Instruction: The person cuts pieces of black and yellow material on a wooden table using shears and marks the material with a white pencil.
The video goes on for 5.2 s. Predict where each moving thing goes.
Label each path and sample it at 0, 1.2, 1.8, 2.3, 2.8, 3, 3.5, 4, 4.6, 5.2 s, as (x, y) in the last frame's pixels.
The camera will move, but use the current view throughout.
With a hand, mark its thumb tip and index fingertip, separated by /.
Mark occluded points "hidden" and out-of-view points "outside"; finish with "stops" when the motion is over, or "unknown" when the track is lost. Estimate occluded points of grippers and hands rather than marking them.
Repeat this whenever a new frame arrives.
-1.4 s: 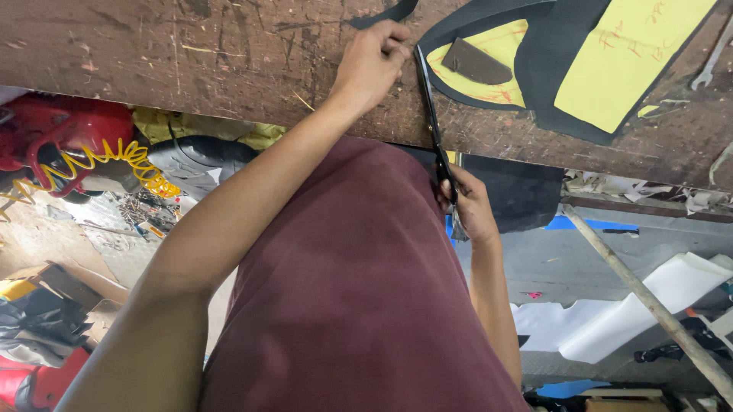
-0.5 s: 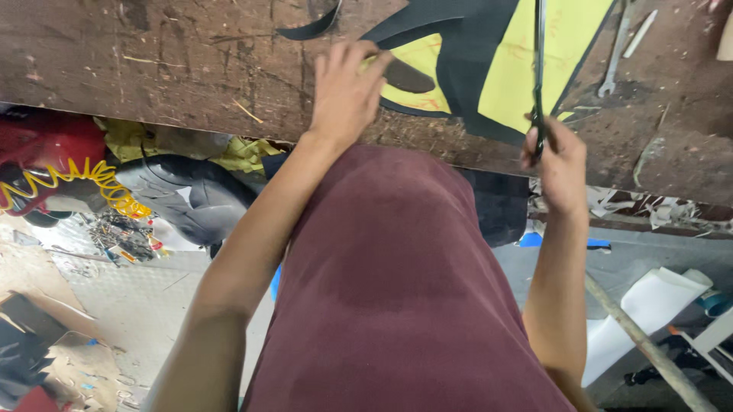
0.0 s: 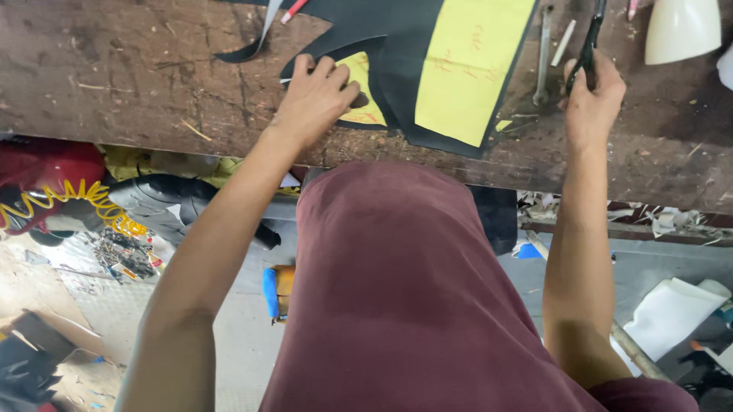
black-handled shears: (594, 29) (683, 39) (683, 39) (683, 39) (683, 39) (683, 39) (683, 39) (634, 56) (622, 74) (489, 202)
dark pointed flat weight: (357, 98) (453, 55) stops
small silver wrench: (543, 57) (543, 57) (543, 57) (543, 57) (530, 54) (511, 34) (468, 46) stops
left hand: (343, 103)/(351, 90) (439, 124)/(460, 62) (375, 91)/(370, 59) (368, 95)/(357, 58) (443, 111)/(469, 40) (442, 109)/(469, 36) (453, 51)/(461, 7) (390, 89)/(396, 63) (402, 131)/(409, 113) (425, 172)/(426, 167)
right hand: (571, 67)/(570, 60) (503, 140)/(514, 112) (572, 115)/(586, 96) (556, 94)/(573, 84) (527, 83)/(538, 70) (515, 73)/(528, 53) (548, 101)/(557, 87) (594, 86)/(623, 60) (605, 88)/(618, 79) (559, 207)/(551, 207)

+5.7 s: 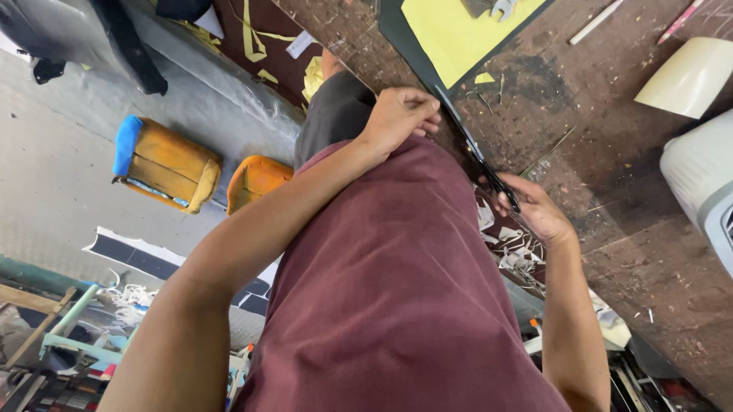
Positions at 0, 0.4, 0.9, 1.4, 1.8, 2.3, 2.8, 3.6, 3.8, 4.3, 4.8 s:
black-handled shears: (475, 152) (467, 145) (458, 132) (454, 129) (439, 113) (420, 104) (418, 98) (380, 36) (380, 11) outside outside
large black material sheet: (397, 29) (397, 29) (397, 29) (397, 29) (397, 29) (397, 29) (397, 29) (397, 29) (397, 29) outside outside
small black offcut: (426, 97) (420, 89) (419, 87) (417, 83) (410, 79) (403, 79) (331, 24) hidden hidden hidden hidden
left hand: (434, 105)/(437, 108) (427, 96)/(430, 100) (426, 96)/(430, 100) (424, 91)/(426, 94) (421, 95)/(422, 98) (413, 99)/(414, 104) (320, 71)/(323, 72) outside outside outside outside
right hand: (493, 198)/(483, 182) (488, 194)/(477, 175) (483, 186)/(474, 168) (480, 184)/(470, 165) (464, 169)/(456, 152) (453, 154)/(443, 139) (448, 156)/(438, 143) (369, 140)/(360, 130) (354, 123)/(342, 112) (336, 107)/(327, 94) (329, 102)/(327, 91)

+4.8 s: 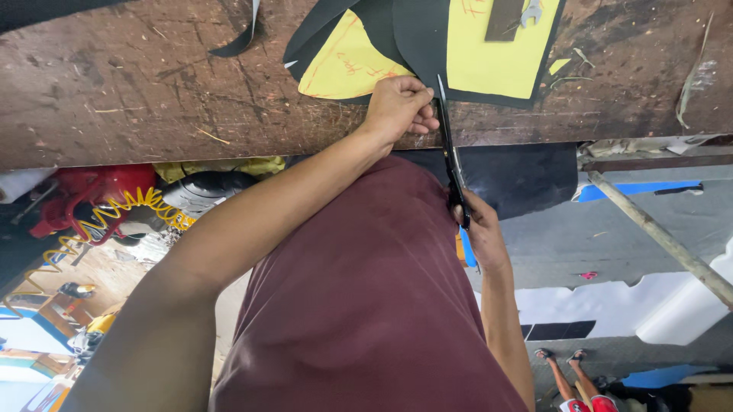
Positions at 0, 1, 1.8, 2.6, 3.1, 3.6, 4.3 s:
black-handled shears: (449, 151) (455, 109) (484, 46) (500, 4) (491, 19) (592, 58) outside
large black material sheet: (415, 29) outside outside outside outside outside outside
left hand: (430, 89)/(432, 97) (436, 91)/(434, 97) (434, 85)/(434, 91) (425, 78)/(425, 83) (368, 38)/(372, 39) outside (540, 18)/outside
right hand: (454, 206)/(446, 194) (456, 166)/(443, 155) (473, 114)/(455, 102) (480, 76)/(462, 65) (474, 83)/(459, 72) (601, 130)/(589, 119) outside

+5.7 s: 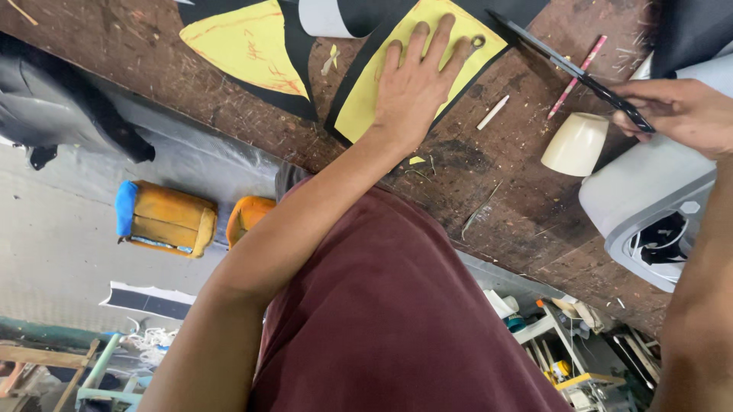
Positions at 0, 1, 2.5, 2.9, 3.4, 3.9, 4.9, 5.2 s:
black-handled shears: (577, 73) (550, 52) (465, 74) stops
white and grey plastic container: (647, 206) (647, 206) (647, 206) (718, 215) (706, 184) hidden hidden hidden
cream plastic cup: (575, 144) (575, 144) (575, 144) (575, 144) (575, 144) (526, 133) (678, 150) hidden
left hand: (428, 79)/(461, 36) (430, 76)/(461, 30) (410, 95)/(424, 34) (412, 97)/(431, 40) (418, 98)/(439, 40) (407, 88)/(429, 26) (402, 86)/(426, 24) (396, 80)/(419, 19)
right hand: (629, 120)/(608, 97) (605, 99)/(578, 67) (510, 138)/(541, 127) (573, 178)/(586, 174) (648, 193)/(682, 198) (493, 129)/(559, 119) (626, 176)/(654, 183) (462, 136)/(503, 120)

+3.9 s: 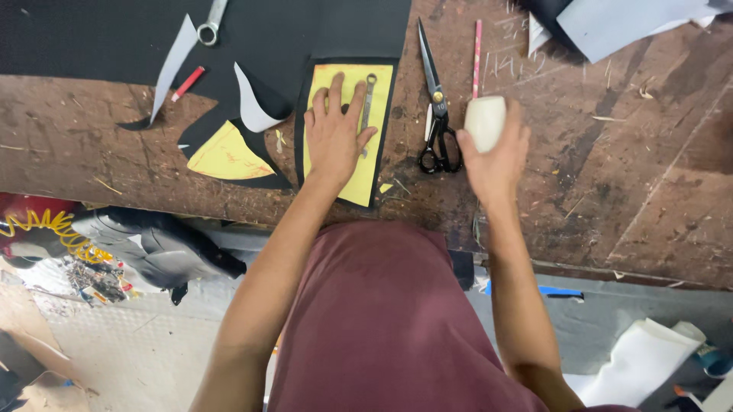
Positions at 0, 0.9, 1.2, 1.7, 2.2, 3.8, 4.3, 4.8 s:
black-handled shears: (438, 100) (438, 100) (438, 100) (438, 100) (438, 100) (391, 103) (293, 244) (269, 236)
small silver wrench: (366, 111) (366, 111) (366, 111) (366, 111) (329, 97) (363, 135) stops
cream plastic cup: (486, 122) (707, 60) hidden hidden hidden hidden hidden hidden
left hand: (372, 133)/(361, 83) (367, 133)/(359, 83) (364, 131)/(354, 82) (307, 122)/(298, 97) (316, 136)/(303, 101) (210, 89)/(207, 64) (213, 156)/(218, 148) (230, 185)/(237, 176)
right hand: (465, 132)/(524, 96) (659, 114)/(704, 106) (443, 149)/(474, 121) (404, 138)/(408, 119) (332, 114)/(341, 77) (363, 154)/(376, 145) (292, 290)/(295, 285) (260, 282)/(264, 270)

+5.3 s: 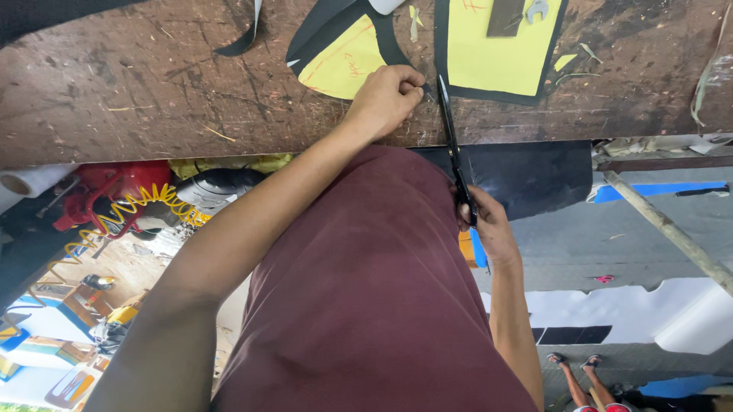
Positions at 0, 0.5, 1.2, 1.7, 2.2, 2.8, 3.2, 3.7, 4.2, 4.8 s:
black-handled shears: (455, 154) (453, 143) (454, 119) (455, 107) (455, 90) (455, 59) (455, 29) outside outside outside
thin black strip: hidden hidden hidden (447, 45) (446, 48) (444, 29) (434, 13) outside outside (370, 0)
left hand: (420, 91)/(421, 83) (419, 83)/(420, 72) (431, 60)/(429, 51) (450, 35)/(442, 43) (449, 32)/(441, 43) (441, 24)/(432, 33) (428, 19)/(423, 25) (427, 12)/(418, 17) (422, 16)/(417, 18) (320, 25)/(315, 26)
right hand: (459, 204)/(451, 193) (458, 198)/(449, 187) (459, 179)/(448, 168) (458, 169)/(449, 158) (456, 154)/(446, 143) (451, 124)/(442, 115) (450, 98)/(435, 89) (455, 68)/(437, 59) (462, 50)/(443, 38) (600, 38)/(591, 32)

